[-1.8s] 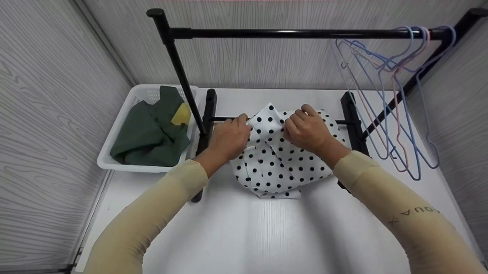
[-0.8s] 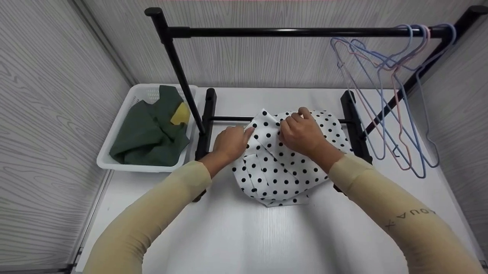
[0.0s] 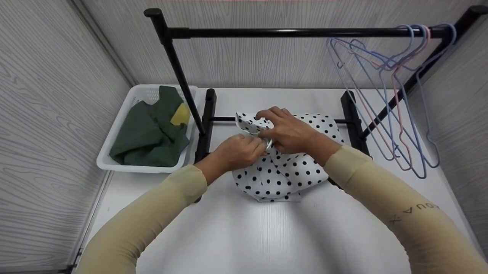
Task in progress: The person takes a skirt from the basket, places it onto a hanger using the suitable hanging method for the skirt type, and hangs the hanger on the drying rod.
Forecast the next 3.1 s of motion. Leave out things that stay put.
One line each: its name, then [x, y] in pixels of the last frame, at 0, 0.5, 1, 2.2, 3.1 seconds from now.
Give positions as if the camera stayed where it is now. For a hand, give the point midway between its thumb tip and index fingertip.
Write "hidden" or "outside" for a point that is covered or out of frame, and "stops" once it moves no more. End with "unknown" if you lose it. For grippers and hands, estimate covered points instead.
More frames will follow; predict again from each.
white polka-dot skirt: [284, 163] [276, 160] [266, 155] [263, 148] [263, 149]
left hand: [260, 145] [247, 137] [233, 122] [258, 110] [245, 110]
right hand: [264, 133] [268, 126] [272, 123] [274, 106] [287, 109]

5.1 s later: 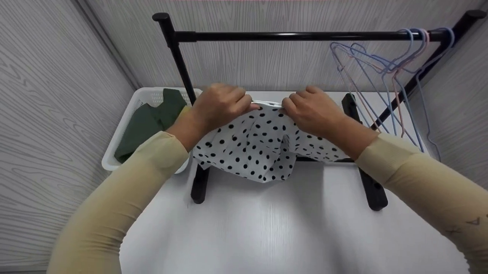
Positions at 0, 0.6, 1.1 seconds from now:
left hand: [244, 101] [247, 96] [254, 98]
right hand: [286, 105] [276, 96] [278, 86]

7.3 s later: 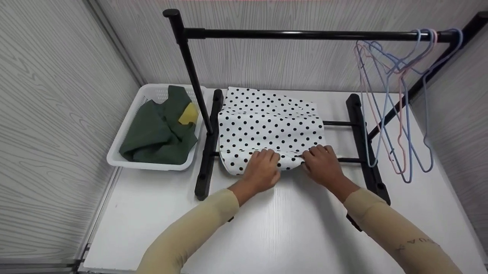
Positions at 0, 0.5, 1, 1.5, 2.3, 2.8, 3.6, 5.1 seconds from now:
white polka-dot skirt: [270, 131] [271, 132] [273, 134] [272, 142] [273, 146] stops
light blue wire hanger: [384, 103] [384, 103] [384, 103] [384, 103] [384, 103] [384, 103] [383, 95] [360, 96]
left hand: [272, 159] [277, 157] [233, 168] [232, 192] [213, 162] [182, 168] stops
right hand: [302, 155] [299, 161] [308, 158] [310, 169] [318, 160] [333, 140] [392, 98] [377, 98]

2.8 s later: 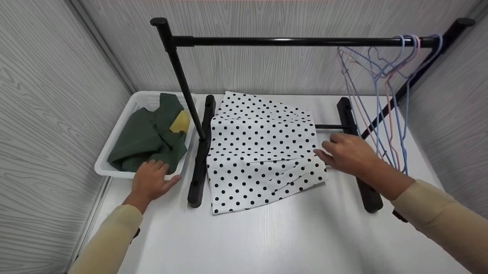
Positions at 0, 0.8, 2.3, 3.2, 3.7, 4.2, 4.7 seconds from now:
light blue wire hanger: [372, 105] [371, 104] [347, 105] [333, 140] [337, 140] [331, 140] [332, 143]
left hand: [170, 170] [172, 170] [172, 172] [172, 170] [198, 155] [284, 170] [301, 179]
right hand: [320, 149] [381, 108] [364, 107] [340, 140] [342, 142] [335, 141] [336, 146]

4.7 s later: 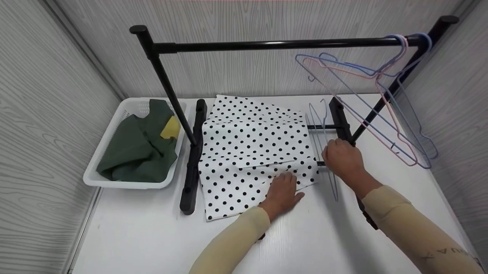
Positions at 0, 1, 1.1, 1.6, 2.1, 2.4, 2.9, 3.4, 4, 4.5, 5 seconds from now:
white polka-dot skirt: [256, 154] [255, 150] [253, 150] [241, 139] [237, 138] [239, 139] [246, 144] [250, 148] stops
light blue wire hanger: [324, 145] [325, 142] [324, 142] [322, 136] [316, 132] [315, 133] [309, 137] [300, 141] [290, 153] [293, 152] [296, 153]
left hand: [295, 181] [290, 172] [288, 167] [271, 142] [264, 141] [267, 149] [277, 154] [292, 168] [277, 146] [287, 137] [289, 136]
right hand: [328, 147] [329, 140] [328, 140] [326, 136] [321, 130] [319, 130] [311, 130] [299, 137] [288, 156] [301, 153] [306, 154]

